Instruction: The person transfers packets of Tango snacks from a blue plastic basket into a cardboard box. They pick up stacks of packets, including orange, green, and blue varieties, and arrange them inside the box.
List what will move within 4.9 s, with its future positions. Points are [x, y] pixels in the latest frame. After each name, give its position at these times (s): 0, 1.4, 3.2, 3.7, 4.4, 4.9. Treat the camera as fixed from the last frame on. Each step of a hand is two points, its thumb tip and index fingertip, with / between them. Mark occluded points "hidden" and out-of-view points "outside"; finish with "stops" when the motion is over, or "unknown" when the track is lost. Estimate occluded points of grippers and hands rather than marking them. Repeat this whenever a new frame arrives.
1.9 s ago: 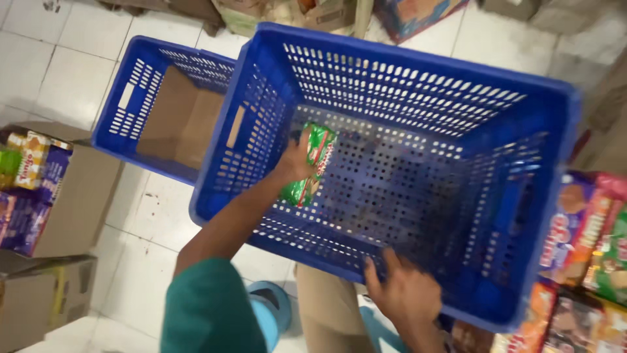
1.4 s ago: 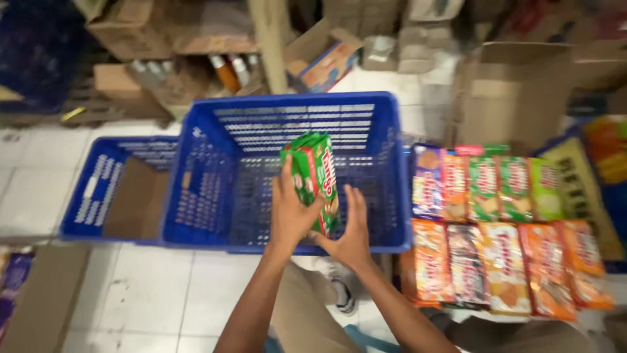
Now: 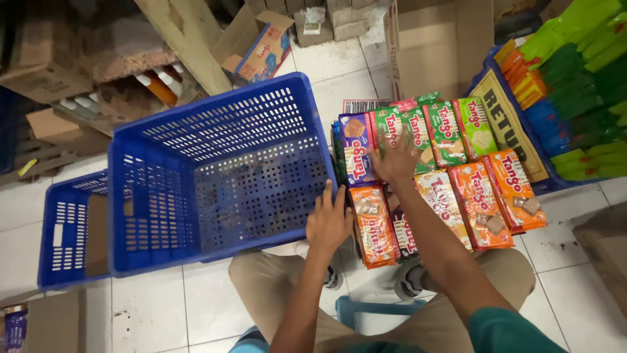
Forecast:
blue plastic stool: [380, 316] [380, 316] [380, 316] [380, 316] outside outside
right hand: [370, 151]/[382, 136] [445, 250]/[459, 232] outside outside outside outside

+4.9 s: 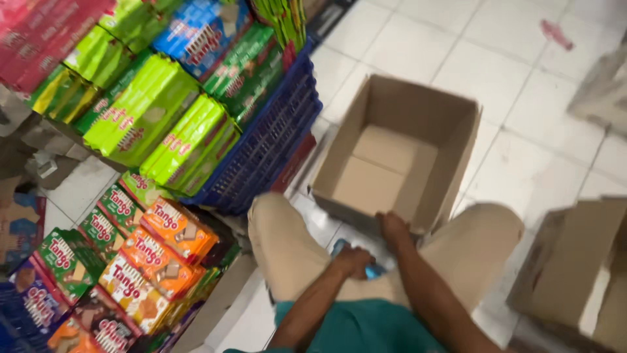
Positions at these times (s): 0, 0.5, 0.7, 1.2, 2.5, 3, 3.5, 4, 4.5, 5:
open brown cardboard box: [395, 157] [389, 149] [377, 145] [382, 142] hidden hidden [374, 145] [364, 112] [382, 132] [389, 128]
blue plastic stool: [358, 265] [357, 267] [355, 265] [354, 248] hidden hidden hidden [347, 236] stops
lime green Tango packet stack: outside outside outside outside outside outside outside [375, 145] [382, 171] [350, 165]
left hand: [368, 280]/[378, 268] [365, 286]/[376, 273] [367, 282]/[376, 275] [362, 274]/[359, 274] [279, 159]/[273, 146] outside outside [371, 156]/[360, 126] [312, 172]/[317, 163] [313, 175]/[318, 161]
right hand: [380, 217]/[378, 216] [385, 218]/[374, 213] [382, 218]/[375, 209] [378, 204]/[375, 201] unknown

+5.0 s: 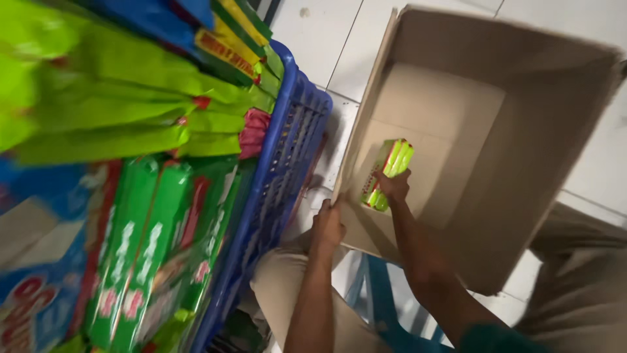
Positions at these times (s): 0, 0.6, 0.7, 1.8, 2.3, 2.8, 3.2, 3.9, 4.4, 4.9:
open brown cardboard box: [465, 152] [469, 138] [471, 143] hidden hidden hidden hidden [461, 170] [467, 126] [464, 119]
lime green Tango packet stack: [388, 175] [361, 169] [361, 171] [359, 165] stops
pink Tango packet stack: outside outside outside outside outside outside outside [437, 201] [391, 170] [385, 168]
left hand: [341, 226]/[343, 196] [344, 224]/[346, 192] [343, 224]/[346, 193] outside outside outside outside [352, 232]/[343, 196] [350, 222]/[349, 193] [351, 223]/[351, 194]
right hand: [375, 171]/[403, 169] [347, 181]/[372, 168] [351, 187]/[371, 178] [363, 302]/[360, 268] unknown

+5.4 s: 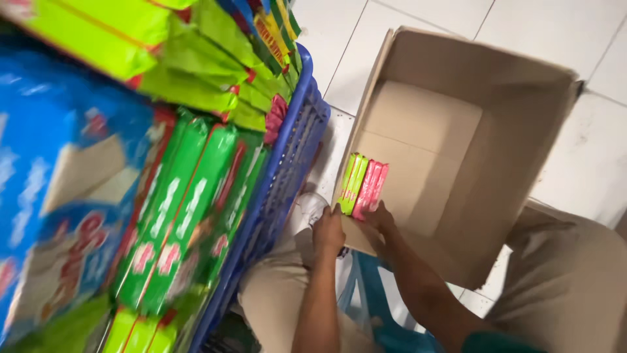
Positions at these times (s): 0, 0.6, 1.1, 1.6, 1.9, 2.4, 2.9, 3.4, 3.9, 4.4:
open brown cardboard box: [451, 157] outside outside outside outside outside outside [443, 158] [444, 144] [445, 157]
pink Tango packet stack: hidden hidden hidden outside outside outside [455, 260] [411, 197] [386, 193] [388, 194]
left hand: [342, 234]/[341, 205] [320, 298]/[323, 276] outside outside unknown
right hand: [357, 211]/[382, 202] [346, 286]/[340, 266] [322, 307]/[310, 280] [351, 258]/[343, 230] [374, 258]/[371, 233] [416, 341]/[416, 258] [441, 260]/[471, 240] [400, 195]/[430, 194] [371, 194]/[397, 191] [371, 203]/[393, 191]

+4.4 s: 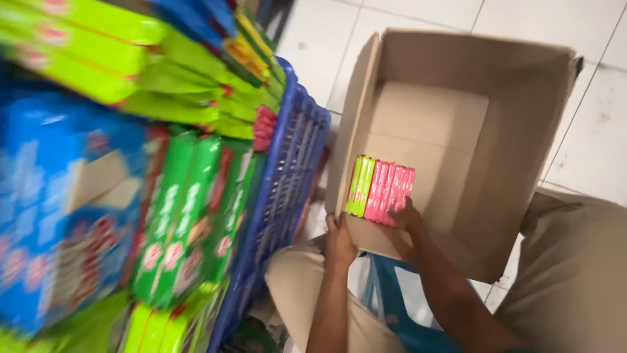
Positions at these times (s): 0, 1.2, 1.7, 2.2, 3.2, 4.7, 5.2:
open brown cardboard box: [446, 152] [429, 154] stops
blue Tango packet stack: hidden outside outside outside [454, 191] [424, 202] [420, 195]
left hand: [353, 247]/[344, 212] outside outside unknown

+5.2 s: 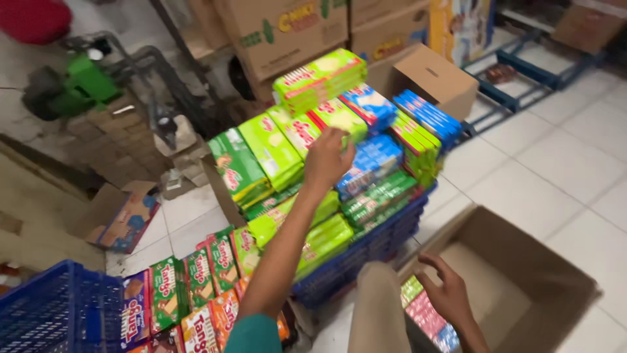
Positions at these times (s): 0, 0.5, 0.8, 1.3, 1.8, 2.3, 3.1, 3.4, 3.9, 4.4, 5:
open brown cardboard box: [495, 284] [495, 284] [495, 284] [495, 284] [495, 284] [492, 279] [499, 276] [501, 274] [478, 280] stops
lime green Tango packet stack: [319, 80] [324, 74] [328, 75] [428, 114] [523, 306] [508, 333] [468, 341] [469, 341] [468, 336] [468, 336] hidden
left hand: [351, 144]/[349, 137] [323, 98]/[317, 62] [325, 93]/[323, 60] [412, 136]/[402, 98] [507, 338]/[498, 284] [438, 349]/[438, 317] [429, 349]/[433, 338] [436, 345]/[440, 335] outside/[448, 341] [385, 290]/[387, 278] [251, 157]/[225, 151]

